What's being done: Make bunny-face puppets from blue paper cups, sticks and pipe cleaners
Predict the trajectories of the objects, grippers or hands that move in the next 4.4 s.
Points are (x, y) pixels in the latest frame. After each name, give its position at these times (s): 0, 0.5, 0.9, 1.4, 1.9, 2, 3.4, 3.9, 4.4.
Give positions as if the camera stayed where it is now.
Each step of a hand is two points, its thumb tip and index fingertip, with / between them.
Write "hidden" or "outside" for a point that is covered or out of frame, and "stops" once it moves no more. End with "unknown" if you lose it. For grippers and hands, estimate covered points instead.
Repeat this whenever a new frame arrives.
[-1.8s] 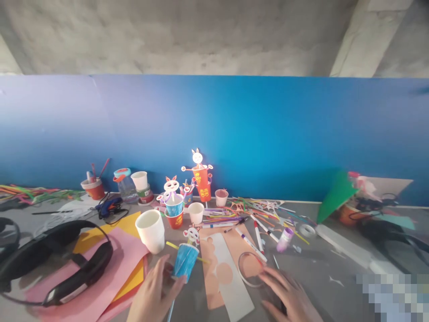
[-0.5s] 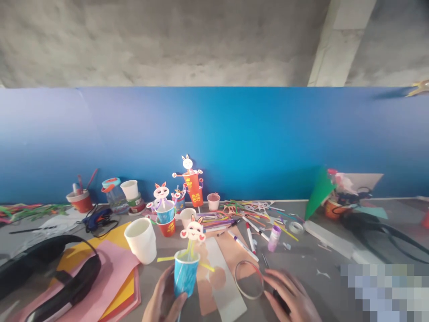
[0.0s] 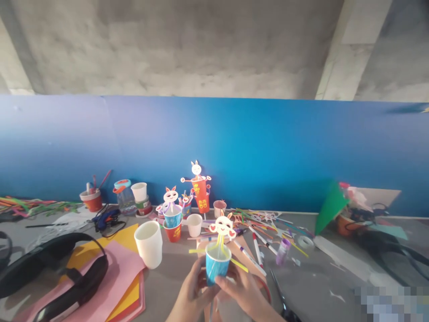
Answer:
blue paper cup bunny puppet with yellow arms: (217, 265) (217, 269) (217, 271) (212, 265) (185, 279) (186, 279) (206, 283) (213, 289) (215, 291)
left hand: (216, 282)/(214, 255) (216, 285)/(221, 258) (214, 290)/(220, 261) (212, 278)/(216, 261) (186, 290)/(185, 273) (187, 293)/(186, 275) unknown
right hand: (217, 277)/(213, 259) (234, 247)/(229, 244) (231, 245)/(232, 248) (282, 221)/(283, 224) (265, 295)/(263, 295) (260, 310)/(258, 312) (230, 275)/(227, 279) (235, 272)/(227, 270) (236, 271)/(228, 275)

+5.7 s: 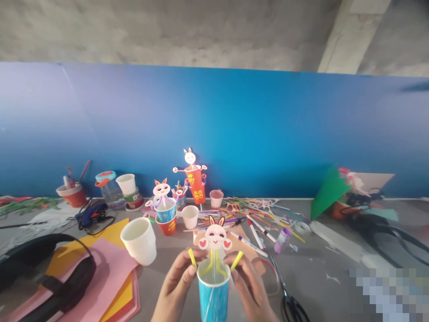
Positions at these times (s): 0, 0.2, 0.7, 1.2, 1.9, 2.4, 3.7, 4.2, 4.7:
blue paper cup bunny puppet with yellow arms: (214, 292) (211, 291) (206, 287) (201, 286) (186, 287) (189, 291) (184, 291) stops
thin roll of tape: (267, 276) (267, 276) (267, 276) (267, 276) (264, 273) (249, 283) (229, 263) (228, 260) (224, 257)
left hand: (194, 267)/(200, 257) (193, 265)/(199, 257) (189, 262)/(195, 254) (201, 275)/(196, 244) (192, 280)/(177, 260) (184, 284)/(169, 260) (230, 271)/(230, 284) (225, 269)/(225, 281) (223, 254)/(233, 246)
right hand: (235, 273)/(225, 266) (232, 273)/(223, 267) (227, 272)/(220, 266) (222, 275)/(219, 277) (269, 289)/(267, 294) (259, 295)/(256, 299) (241, 270)/(240, 278) (241, 274)/(239, 281) (254, 271)/(254, 270)

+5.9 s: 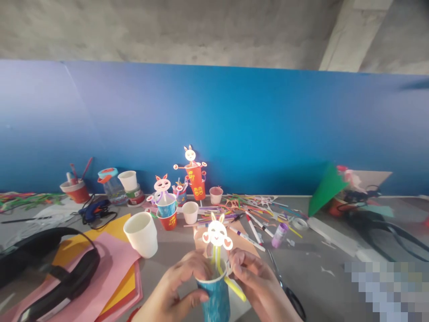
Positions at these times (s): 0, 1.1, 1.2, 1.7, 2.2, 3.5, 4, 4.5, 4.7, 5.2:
blue paper cup bunny puppet with yellow arms: (215, 295) (216, 295) (216, 295) (215, 294) (214, 297) (210, 283) (183, 270) (180, 269) (182, 260) (182, 260)
left hand: (207, 293)/(208, 291) (207, 289)/(208, 285) (207, 289)/(208, 285) (207, 291)/(208, 288) (207, 294)/(207, 290) (204, 280)/(197, 225) (187, 257)/(164, 234) (183, 260)/(177, 236) (216, 269)/(226, 267) (223, 263)/(229, 265)
right hand: (237, 267)/(240, 276) (231, 268)/(236, 276) (231, 267)/(235, 275) (229, 272)/(233, 276) (229, 274)/(230, 276) (230, 283)/(225, 280) (239, 252)/(235, 257) (234, 262)/(226, 265) (237, 265)/(233, 270) (235, 261)/(232, 256)

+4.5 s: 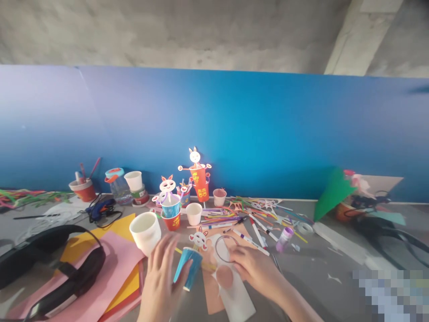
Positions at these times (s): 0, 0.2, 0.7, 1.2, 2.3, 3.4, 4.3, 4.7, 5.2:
blue paper cup bunny puppet with yellow arms: (188, 267) (190, 258) (190, 258) (190, 258) (190, 258) (252, 285) (240, 278) stops
thin roll of tape: (227, 249) (225, 254) (223, 246) (222, 245) (226, 252) (203, 251) stops
left hand: (188, 260)/(182, 236) (220, 270)/(230, 268) (228, 264)/(234, 266) (227, 262)/(233, 266) (223, 257)/(224, 270) (245, 275)/(247, 247) (238, 266)/(237, 242) (237, 265)/(235, 242) (236, 263)/(234, 242)
right hand: (238, 264)/(231, 267) (242, 267)/(238, 272) (240, 263)/(237, 258) (241, 260)/(239, 259) (237, 262)/(234, 269) (269, 268)/(256, 246) (252, 262)/(250, 269) (256, 266)/(248, 267) (259, 269)/(249, 264)

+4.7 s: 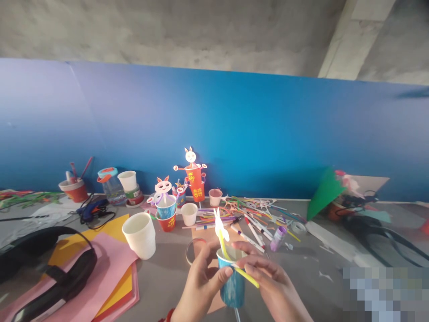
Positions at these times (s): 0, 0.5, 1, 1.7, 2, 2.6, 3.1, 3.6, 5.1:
blue paper cup bunny puppet with yellow arms: (231, 278) (232, 277) (232, 273) (232, 266) (231, 267) (234, 271) (229, 277) (230, 282) (222, 289)
left hand: (230, 266)/(229, 242) (229, 263)/(228, 242) (228, 258)/(227, 241) (224, 256)/(215, 249) (221, 261)/(222, 249) (225, 261)/(226, 269) (227, 268)/(231, 274) (221, 269)/(222, 251) (209, 268)/(233, 278)
right hand: (249, 266)/(241, 267) (252, 269)/(242, 264) (251, 269)/(241, 263) (249, 267)/(239, 260) (247, 267)/(236, 259) (246, 270)/(233, 265) (235, 271)/(233, 274) (234, 270)/(235, 279) (229, 256)/(225, 248)

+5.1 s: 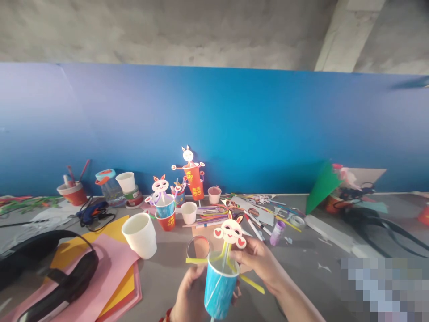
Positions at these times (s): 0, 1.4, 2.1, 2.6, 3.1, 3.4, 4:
blue paper cup bunny puppet with yellow arms: (221, 284) (209, 256) (213, 274) stops
left hand: (209, 265)/(233, 274) (204, 242)/(211, 242) (206, 254)/(224, 266) (204, 255)/(219, 257) (204, 256)/(220, 265) (205, 258)/(219, 268) (205, 256)/(220, 263)
right hand: (229, 252)/(224, 244) (226, 250)/(224, 251) (228, 260)/(226, 261) (229, 260)/(230, 262) (229, 262)/(226, 263) (228, 265)/(229, 269) (230, 262)/(226, 263)

